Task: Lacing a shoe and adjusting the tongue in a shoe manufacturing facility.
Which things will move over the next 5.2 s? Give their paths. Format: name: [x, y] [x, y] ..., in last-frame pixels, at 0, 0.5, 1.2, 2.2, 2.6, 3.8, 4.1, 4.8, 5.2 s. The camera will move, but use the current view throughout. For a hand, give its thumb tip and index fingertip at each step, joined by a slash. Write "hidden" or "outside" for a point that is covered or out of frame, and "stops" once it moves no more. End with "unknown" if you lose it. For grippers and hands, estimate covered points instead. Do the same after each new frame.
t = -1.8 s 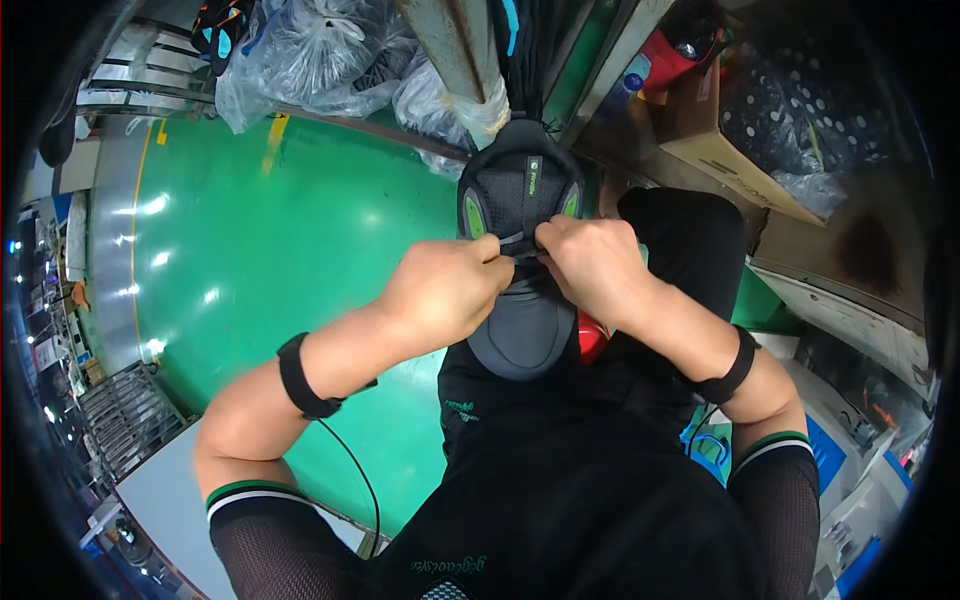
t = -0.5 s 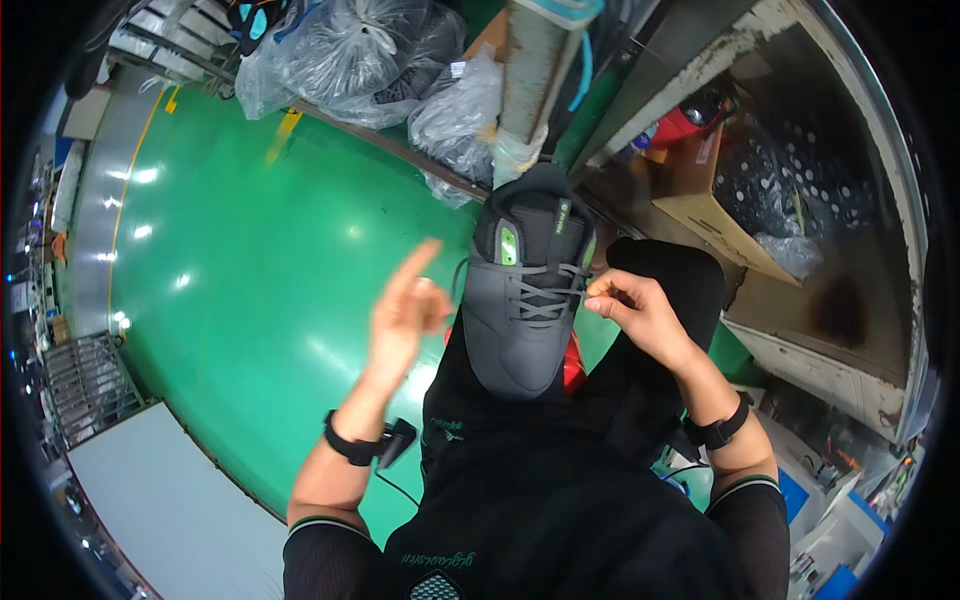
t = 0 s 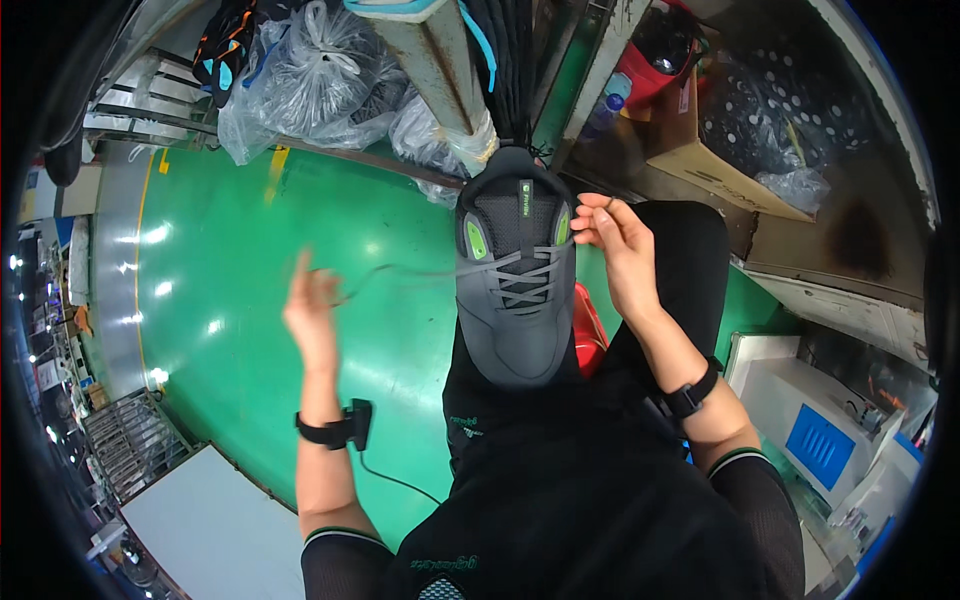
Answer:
gray and black shoe upper with green accents: [516, 273] [516, 275] [513, 274] [513, 278] [516, 273] [517, 273] [515, 272] [518, 271] [469, 355]
gray shoelace: [521, 277] [519, 276] [518, 280] [505, 267] [521, 265] [527, 277] [527, 278] [524, 270] [600, 392]
left hand: [322, 275]/[320, 259] [473, 253]/[466, 254] [476, 262]/[482, 238] [491, 235]/[501, 221] [365, 236]/[369, 228] [468, 233]/[466, 231] [473, 239]/[483, 212] [416, 192]/[435, 196] [450, 467]/[458, 272]
right hand: [595, 212]/[588, 203] [584, 245]/[582, 249] [576, 227]/[570, 213] [501, 286]/[514, 294] [690, 205]/[673, 192] [565, 229]/[555, 210] [528, 219]/[539, 225] [602, 181]/[595, 173] [615, 273]/[576, 179]

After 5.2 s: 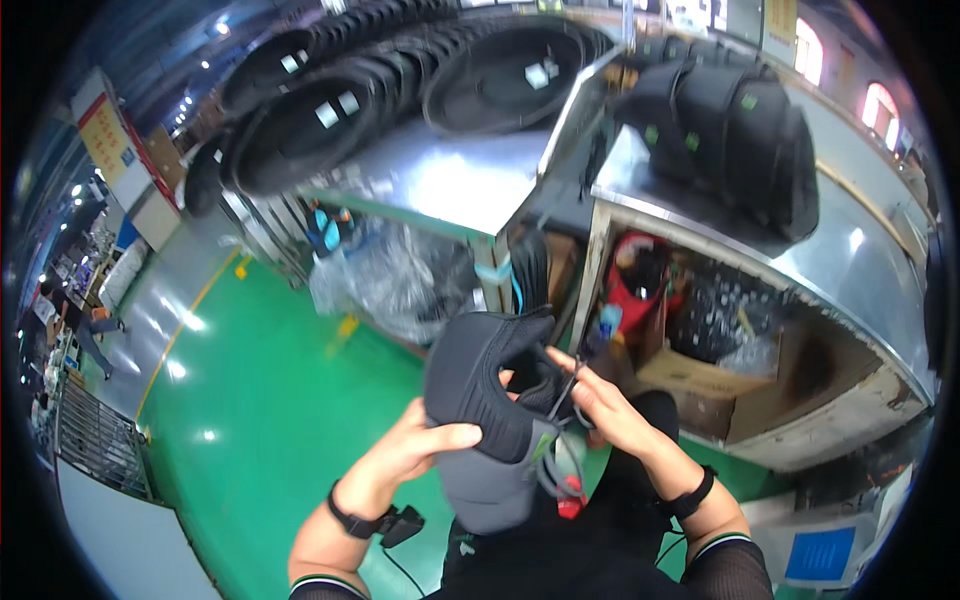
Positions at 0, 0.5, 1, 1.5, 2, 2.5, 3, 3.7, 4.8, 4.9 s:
gray and black shoe upper with green accents: [492, 417] [471, 72] [495, 112] [495, 112] [495, 112] [495, 112] [495, 112] [495, 112] hidden hidden
gray and black shoe upper with green accents: [777, 157] [777, 157] [854, 174] [555, 434] [521, 439] [521, 438] [520, 444] [520, 444] [519, 436] [519, 435]
gray shoelace: hidden hidden hidden hidden hidden hidden [509, 444] [464, 577] [507, 529] [506, 529]
left hand: [480, 436]/[495, 377] [544, 97]/[532, 79] [535, 116]/[534, 85] [521, 411]/[509, 358] [507, 386]/[487, 376] [508, 390]/[492, 376] [278, 397]/[283, 394] [249, 565]/[254, 565] [494, 457]/[487, 457] [497, 456]/[491, 456]
right hand: [567, 394]/[553, 354] [791, 234]/[804, 197] [857, 220]/[850, 206] [608, 334]/[592, 330] [543, 375]/[547, 361] [560, 268]/[561, 266] [677, 432]/[664, 422] [828, 377]/[825, 369] [552, 466]/[556, 464] [555, 464]/[559, 460]

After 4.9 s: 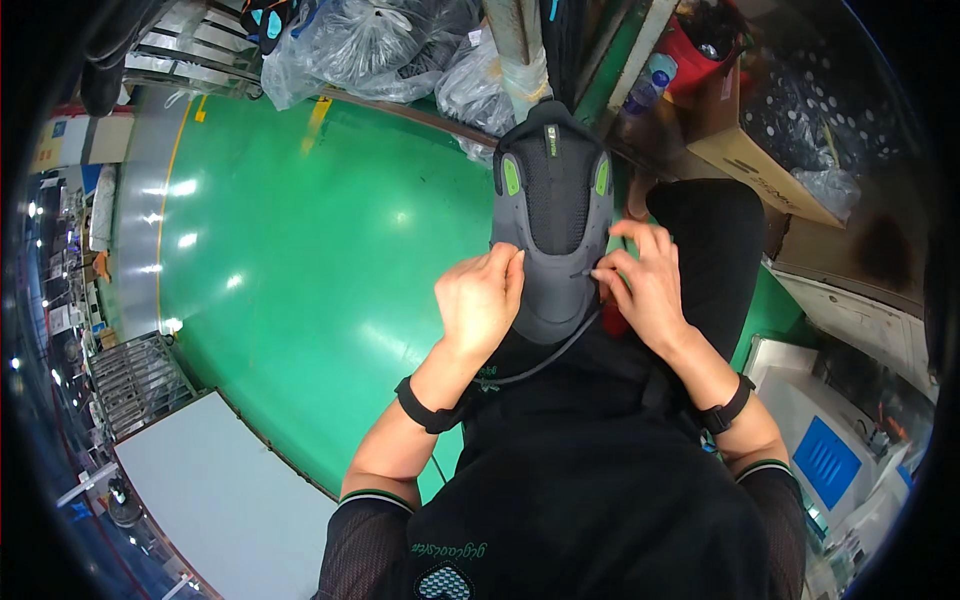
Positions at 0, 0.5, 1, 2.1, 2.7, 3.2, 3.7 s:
left hand: [522, 259]/[513, 259] [528, 254]/[515, 254] [529, 255]/[518, 254] [532, 230]/[525, 224] [518, 225]/[516, 224] [510, 215]/[505, 217] [531, 194]/[528, 193]
right hand: [602, 272]/[607, 266] [606, 267]/[606, 261] [600, 260]/[606, 258] [597, 231]/[595, 237] [563, 241]/[559, 240] [542, 219]/[530, 217] [535, 221]/[535, 226]

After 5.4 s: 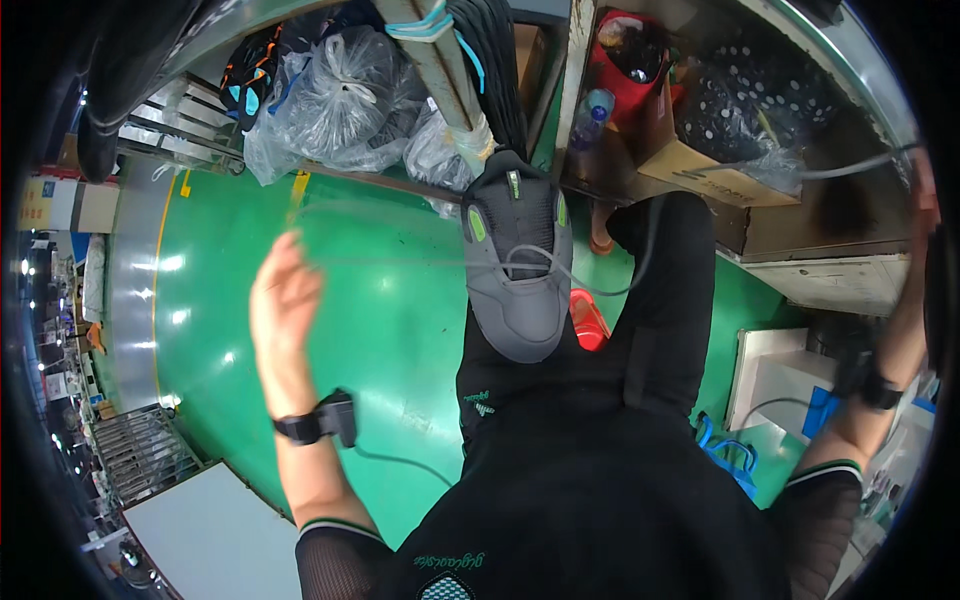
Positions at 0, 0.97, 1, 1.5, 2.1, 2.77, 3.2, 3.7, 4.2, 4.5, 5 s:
left hand: [288, 250]/[291, 232] [277, 292]/[292, 294] [263, 299]/[278, 300] [373, 291]/[372, 283] [473, 285]/[470, 291] [490, 272]/[488, 256] [507, 252]/[496, 253] [527, 296]/[511, 241] [225, 358]/[224, 345] [462, 252]/[459, 250] [472, 265]/[468, 269]
right hand: [889, 148]/[868, 142] [559, 282]/[559, 284] [560, 279]/[561, 280] [566, 260]/[559, 256] [563, 264]/[567, 262] [566, 259]/[566, 254] [546, 254]/[550, 254] [561, 272]/[553, 280] [838, 241]/[832, 231] [573, 247]/[573, 247] [562, 248]/[563, 243]

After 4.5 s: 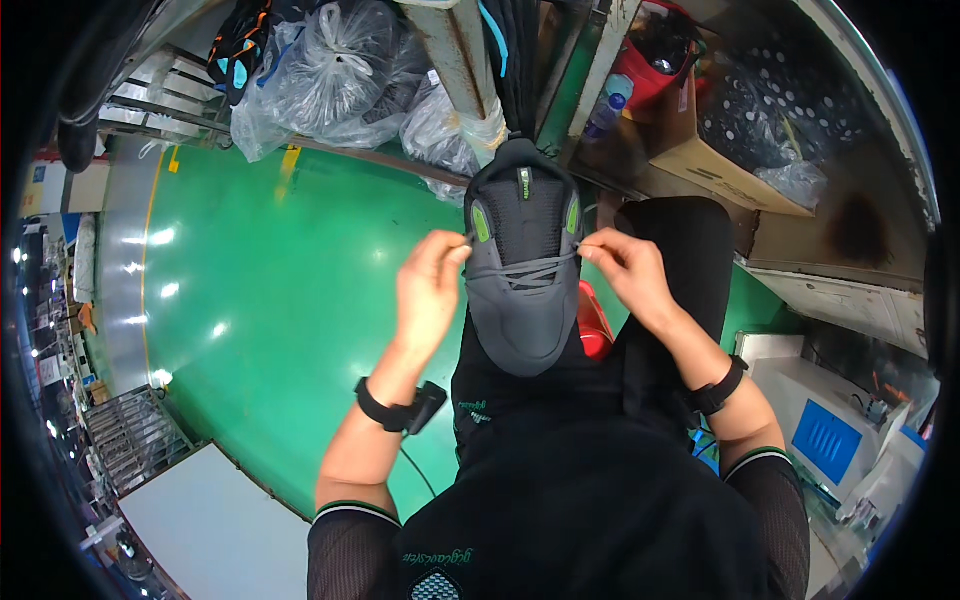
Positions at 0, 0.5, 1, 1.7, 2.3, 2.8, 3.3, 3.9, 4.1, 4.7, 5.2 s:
gray shoelace: [528, 271] [525, 272] [532, 274] [531, 275] [538, 269] [552, 268] [535, 268] [532, 266] [541, 264] [525, 257] [533, 260]
left hand: [463, 250]/[459, 247] [475, 267]/[470, 272] [490, 242]/[494, 218] [511, 225]/[516, 216] [512, 231]/[511, 207] [529, 243]/[536, 223] [521, 197]/[518, 193] [515, 249]/[508, 238] [523, 238]/[516, 230] [179, 301]/[175, 321] [493, 287]/[503, 284]
right hand: [586, 250]/[585, 250] [575, 252]/[576, 247] [584, 250]/[580, 238] [522, 425]/[532, 416] [561, 323]/[556, 310] [584, 262]/[582, 260] [563, 218]/[555, 213] [550, 227]/[543, 212] [551, 228]/[550, 217] [828, 235]/[828, 231] [561, 258]/[564, 247]

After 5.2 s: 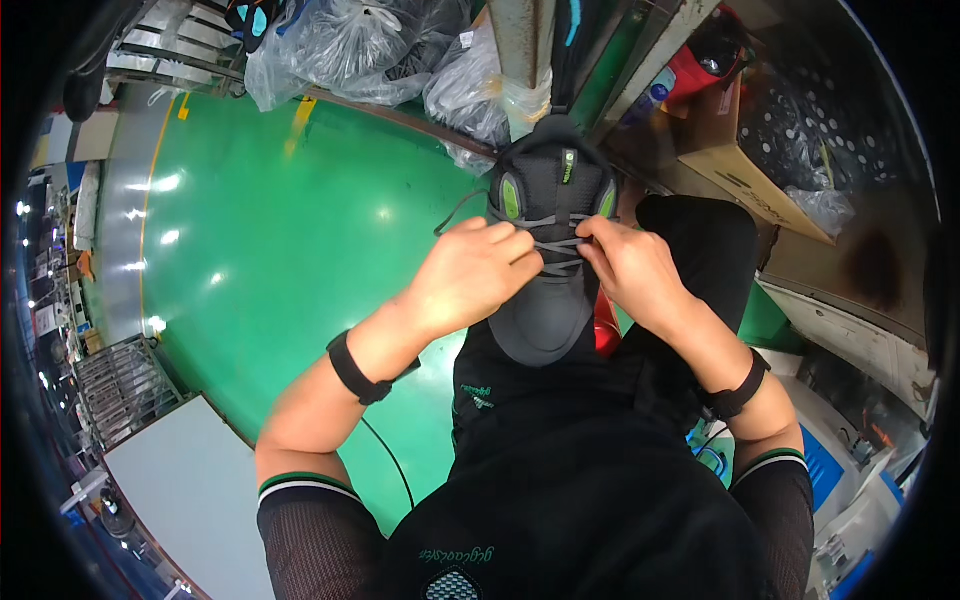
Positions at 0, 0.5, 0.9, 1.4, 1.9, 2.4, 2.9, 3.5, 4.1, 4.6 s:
gray shoelace: [557, 246] [569, 257] [565, 245] [552, 244] [554, 246] [575, 255] [577, 258] [563, 252] stops
left hand: [510, 269]/[522, 267] [488, 284]/[534, 268] [435, 253]/[445, 232] [145, 216]/[164, 194] [490, 255]/[507, 231] [558, 247]/[553, 241] [559, 250]/[551, 242] [539, 238]/[530, 240] [531, 245]/[541, 232] [529, 258]/[521, 256]
right hand: [586, 248]/[590, 237] [624, 274]/[633, 268] [604, 232]/[615, 233] [589, 230]/[604, 244] [587, 267]/[593, 259] [603, 273]/[608, 261] [602, 300]/[611, 304] [598, 245]/[608, 249] [591, 257]/[600, 251] [693, 235]/[674, 231]

